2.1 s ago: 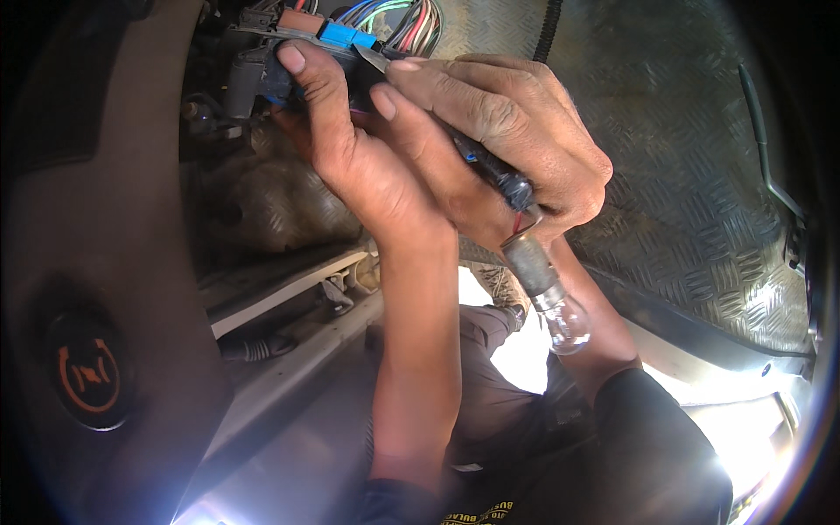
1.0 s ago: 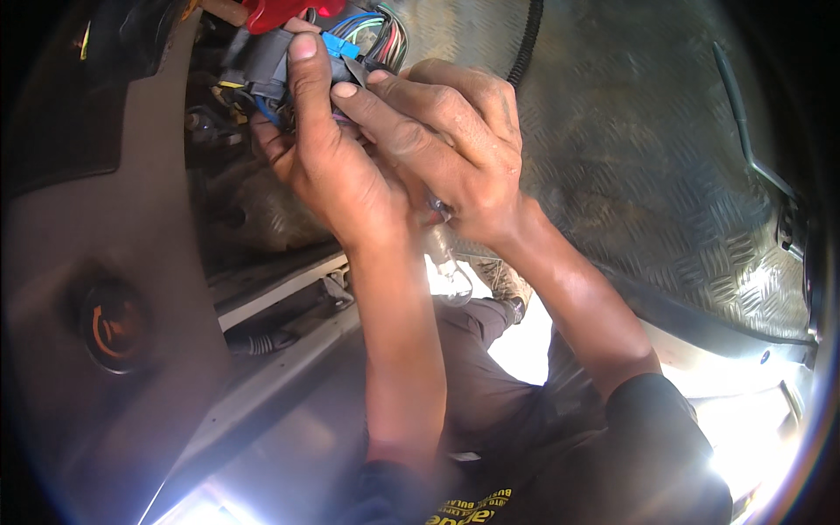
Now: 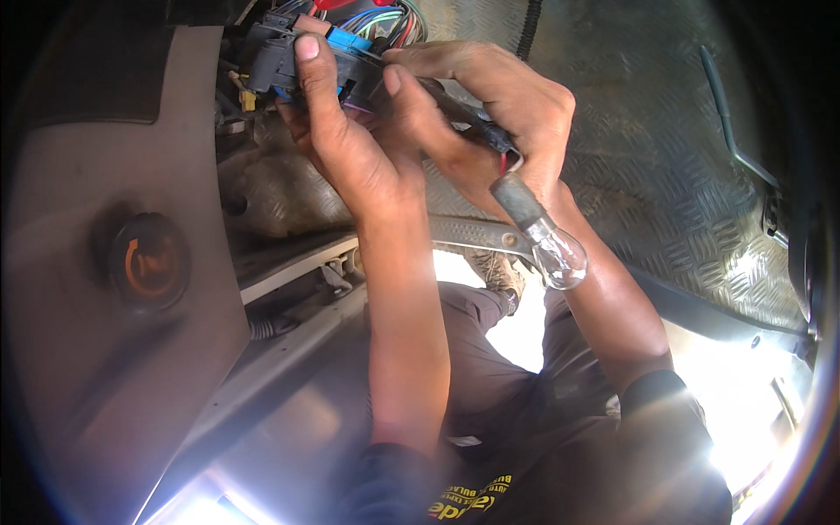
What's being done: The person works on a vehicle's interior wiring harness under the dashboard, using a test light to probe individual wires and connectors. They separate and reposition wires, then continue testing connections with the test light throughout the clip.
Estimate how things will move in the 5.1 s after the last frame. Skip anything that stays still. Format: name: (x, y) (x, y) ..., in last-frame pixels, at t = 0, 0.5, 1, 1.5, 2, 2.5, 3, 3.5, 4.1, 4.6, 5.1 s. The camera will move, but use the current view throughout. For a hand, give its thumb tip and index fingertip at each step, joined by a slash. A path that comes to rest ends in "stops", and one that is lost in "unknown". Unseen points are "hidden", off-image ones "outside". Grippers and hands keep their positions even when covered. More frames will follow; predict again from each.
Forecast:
test light probe with bulb: (486, 136) (470, 146) (477, 143) (469, 149) (485, 131) (392, 21) (394, 19) (444, 170) (478, 13) (319, 211) (296, 215)
wiring harness connector block with colored wires: (339, 55) (339, 56) (340, 56) (340, 57) (343, 56) (344, 62) (326, 70) (327, 71) (318, 79) (318, 75) (309, 84)
left hand: (308, 47)/(307, 36) (291, 52)/(322, 32) (298, 47)/(329, 25) (303, 48)/(324, 24) (307, 54)/(300, 44) (321, 54)/(297, 41) (351, 73)/(307, 52) (275, 81)/(313, 41) (270, 88)/(313, 62) (277, 85)/(312, 54) (267, 96)/(301, 65)
right hand: (401, 86)/(407, 63) (397, 90)/(404, 69) (396, 87)/(401, 68) (393, 91)/(398, 68) (392, 72)/(401, 56) outside/(406, 0) outside (390, 108)/(389, 93) (390, 1)/(378, 16) (306, 152)/(296, 101) (291, 173)/(281, 126)

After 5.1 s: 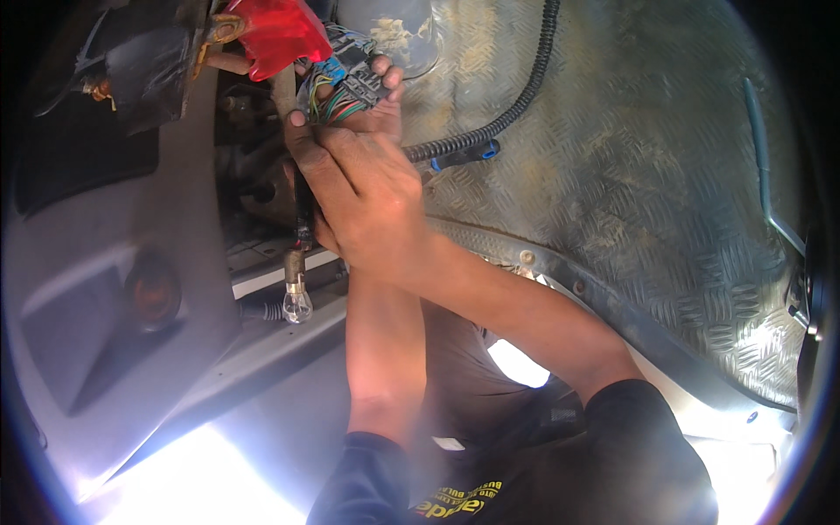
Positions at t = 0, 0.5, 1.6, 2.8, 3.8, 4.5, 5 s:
test light probe with bulb: (304, 217) (304, 226) (378, 208) (469, 123) (439, 196) (482, 178) (544, 136)
wiring harness connector block with colored wires: (341, 79) (333, 84) (340, 84) (333, 95) (371, 61) (369, 59) (361, 70)
left hand: (298, 88)/(334, 59) (302, 102)/(329, 40) (321, 112)/(366, 85) (293, 85)/(348, 53) (346, 59)/(349, 55) (328, 57)/(344, 47) (308, 80)/(342, 46)
right hand: (305, 175)/(295, 132) (300, 180)/(292, 132) (335, 151)/(336, 122) (397, 81)/(392, 88) (395, 126)/(407, 105) (414, 102)/(432, 86) (427, 82)/(440, 73)

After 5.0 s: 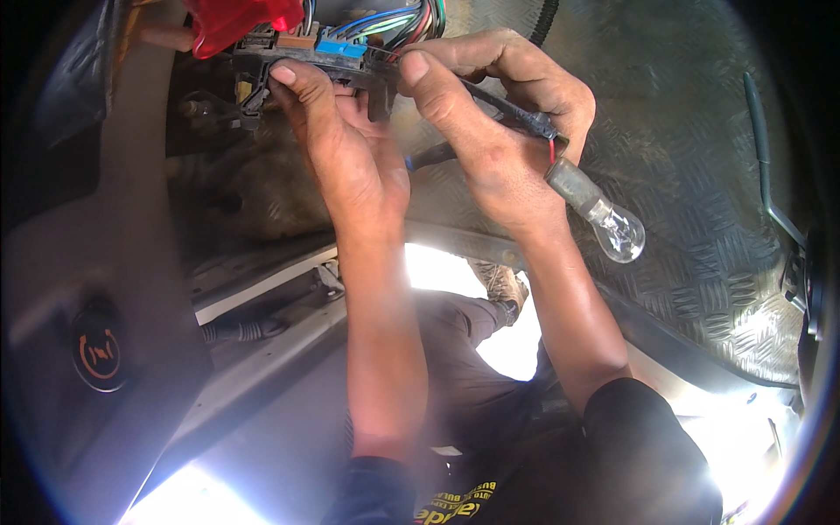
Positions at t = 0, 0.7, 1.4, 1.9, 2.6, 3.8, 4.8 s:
test light probe with bulb: (535, 126) (563, 108) outside (450, 97) (468, 54) outside hidden
wiring harness connector block with colored wires: (331, 60) (335, 63) (320, 67) (298, 110) (284, 114) (279, 115) (281, 121)
left hand: (272, 74)/(310, 38) (368, 45)/(297, 41) (357, 67)/(288, 60) (346, 98)/(315, 101) (327, 86)/(311, 77) (327, 79)/(310, 79) (310, 94)/(316, 64)
right hand: (406, 69)/(419, 60) (487, 9)/outside outside (351, 55)/(353, 54) (337, 55)/(343, 47) (335, 27)/(330, 13) (318, 49)/(311, 27)

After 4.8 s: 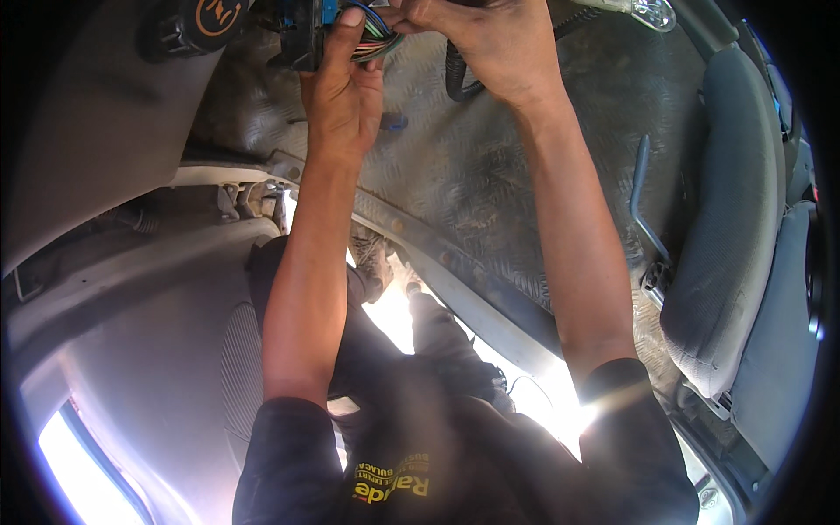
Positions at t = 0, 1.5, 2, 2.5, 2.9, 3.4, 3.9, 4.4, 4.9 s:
test light probe with bulb: (604, 4) outside outside (487, 14) (494, 28) outside outside outside (511, 7)
left hand: (343, 19)/(357, 2) (339, 27)/(340, 5) (334, 27)/(347, 3) (327, 32)/(345, 14) (329, 31)/(344, 8) (352, 33)/(352, 8) (356, 31)/(356, 19) (350, 32)/(356, 29) (347, 33)/(355, 22)
right hand: outside (401, 5)/outside (397, 1)/outside (381, 21)/(395, 12) (385, 13)/outside (385, 2)/outside outside (383, 7)/(389, 1) (378, 14)/(380, 7)

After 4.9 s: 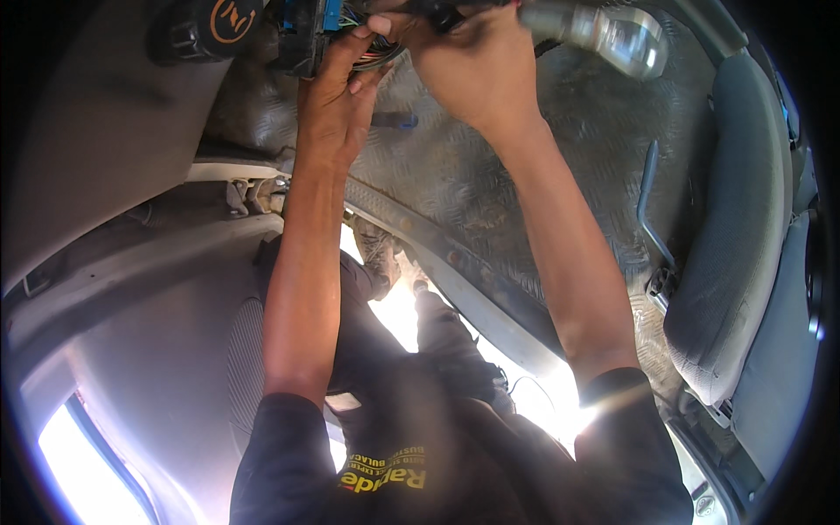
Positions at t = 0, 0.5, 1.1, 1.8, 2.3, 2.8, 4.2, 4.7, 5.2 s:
test light probe with bulb: (518, 10) (470, 50) (505, 40) (473, 106) (519, 3) outside (496, 62) (478, 56) (495, 47)
wiring harness connector block with colored wires: (320, 26) (316, 25) (321, 24) (324, 22) (320, 27) (323, 27) (324, 25) (339, 21) (340, 21)
left hand: (356, 34)/(364, 23) (354, 33)/(362, 25) (360, 36)/(366, 25) (354, 39)/(370, 23) (368, 33)/(363, 13) (372, 36)/(364, 19) (365, 27)/(367, 17) (388, 30)/(371, 15) (382, 32)/(376, 20)
right hand: (387, 16)/(389, 10) (391, 32)/(389, 14) (394, 22)/(399, 21) (392, 35)/(390, 31) (397, 12)/(406, 5) (397, 8)/(408, 5) (400, 26)/(415, 6) (399, 12)/outside (417, 0)/outside

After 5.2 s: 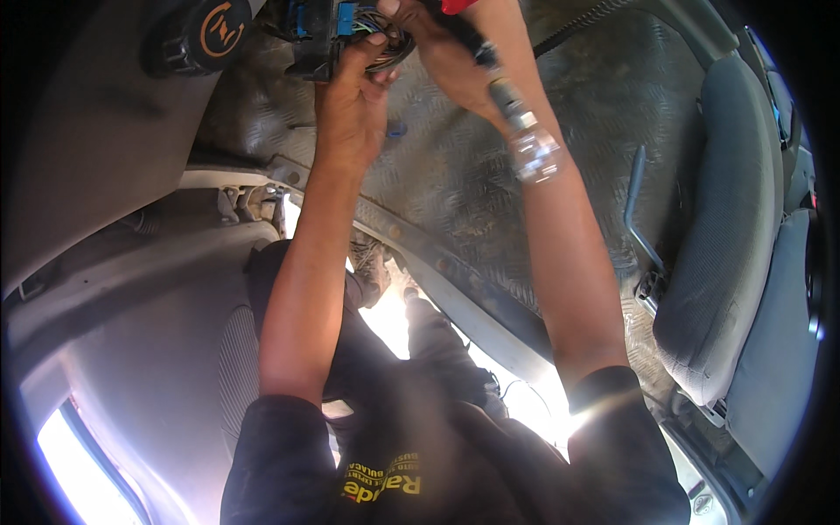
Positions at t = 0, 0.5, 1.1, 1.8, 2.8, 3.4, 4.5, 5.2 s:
test light probe with bulb: (483, 55) (455, 69) (414, 52) (438, 56) (529, 8) (514, 24) (509, 17) (520, 17)
wiring harness connector block with colored wires: (331, 29) (325, 34) (322, 34) (313, 37) stops
left hand: (371, 40)/(366, 28) (343, 35)/(362, 20) (350, 44)/(371, 23) (347, 42)/(362, 32) (359, 38)/(352, 25) (348, 35)/(347, 22) (352, 42)/(343, 19) (356, 41)/(348, 25)
right hand: (406, 8)/outside (414, 12)/outside (397, 23)/(398, 7) (398, 35)/(398, 24) outside/(425, 10) (398, 16)/(400, 14) (409, 22)/(416, 9) (412, 21)/(411, 16)

